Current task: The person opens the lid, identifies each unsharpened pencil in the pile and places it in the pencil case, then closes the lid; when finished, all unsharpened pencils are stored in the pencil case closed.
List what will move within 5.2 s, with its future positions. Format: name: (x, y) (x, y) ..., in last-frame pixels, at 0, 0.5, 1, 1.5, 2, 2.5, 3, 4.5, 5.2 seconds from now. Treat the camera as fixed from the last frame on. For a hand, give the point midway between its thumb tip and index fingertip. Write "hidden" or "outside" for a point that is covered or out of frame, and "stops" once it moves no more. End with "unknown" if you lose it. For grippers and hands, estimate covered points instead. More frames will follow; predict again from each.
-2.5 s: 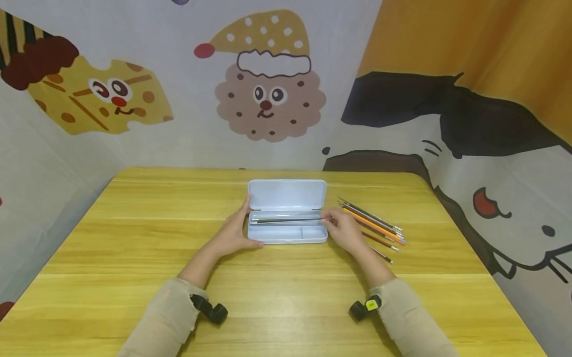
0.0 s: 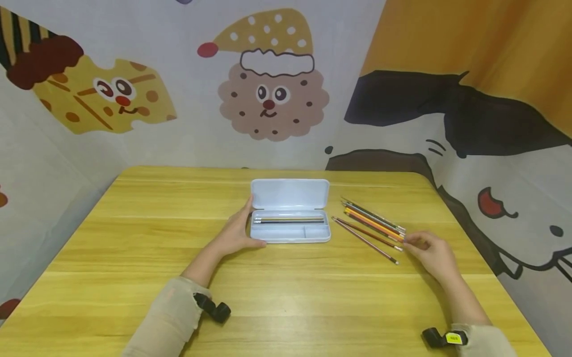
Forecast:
red-orange pencil: (375, 225) (376, 224) (377, 224) (379, 223) (363, 218) (326, 217) (308, 217) (292, 224) (292, 224)
right hand: (407, 242) (407, 244) (411, 242) (413, 238) (391, 233) (359, 227) (340, 221) (323, 222) (354, 225)

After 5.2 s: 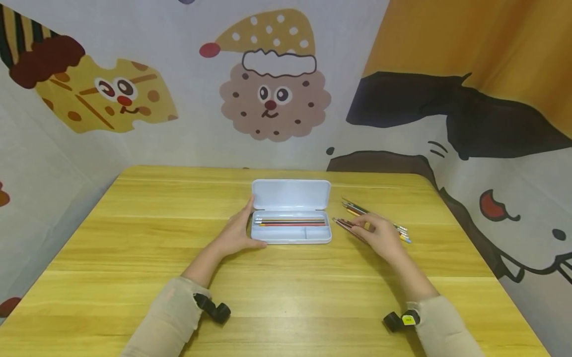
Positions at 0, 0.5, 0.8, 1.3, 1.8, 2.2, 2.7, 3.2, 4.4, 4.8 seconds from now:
yellow pencil: (378, 225) (378, 225) (378, 225) (378, 225) (378, 224) (379, 226) (377, 222) (359, 224) (301, 222) (293, 223)
right hand: (355, 227) (386, 233) (401, 236) (409, 241) (409, 242) (413, 239) (409, 235) (391, 235) (336, 225) (325, 223)

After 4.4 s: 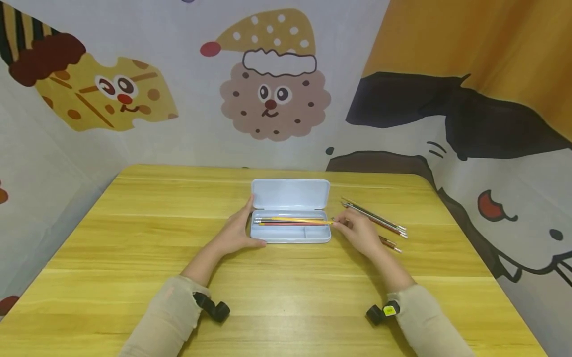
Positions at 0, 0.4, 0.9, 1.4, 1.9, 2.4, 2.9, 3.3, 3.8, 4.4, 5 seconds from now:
right hand: (335, 224) (325, 222) (318, 222) (319, 222) (330, 219) (358, 219) (381, 220) (391, 220) (395, 219) (396, 222) (401, 220)

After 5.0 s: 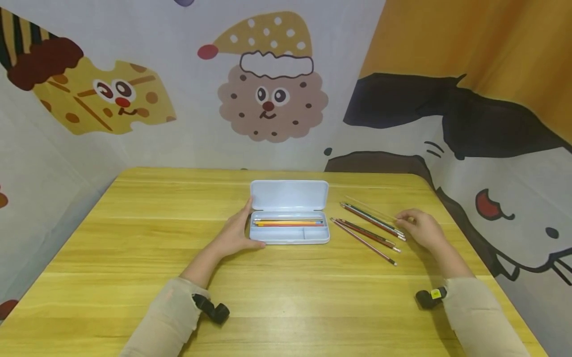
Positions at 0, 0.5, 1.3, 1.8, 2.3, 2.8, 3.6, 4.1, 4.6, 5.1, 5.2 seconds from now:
natural wood pencil: (373, 209) (373, 210) (349, 217) (323, 220) (298, 219) (289, 219) stops
right hand: (400, 219) (401, 221) (376, 226) (353, 227) (331, 223) (318, 221) (311, 217) (312, 218) (314, 210) (317, 192) (317, 189)

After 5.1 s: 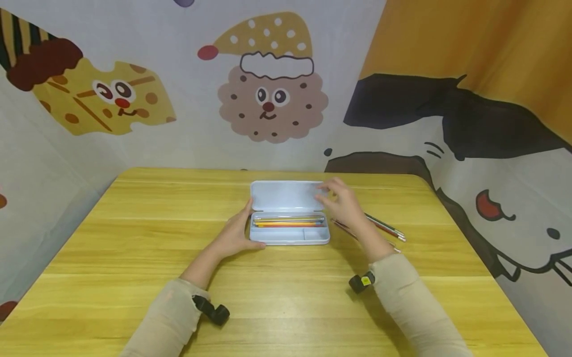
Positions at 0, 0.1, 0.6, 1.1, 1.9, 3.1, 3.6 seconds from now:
light blue pencil case: (290, 214) (290, 214) (289, 214) (289, 215) (289, 224) stops
right hand: (318, 193) (317, 190) (314, 185) (314, 191) (317, 214) (315, 236) (313, 240)

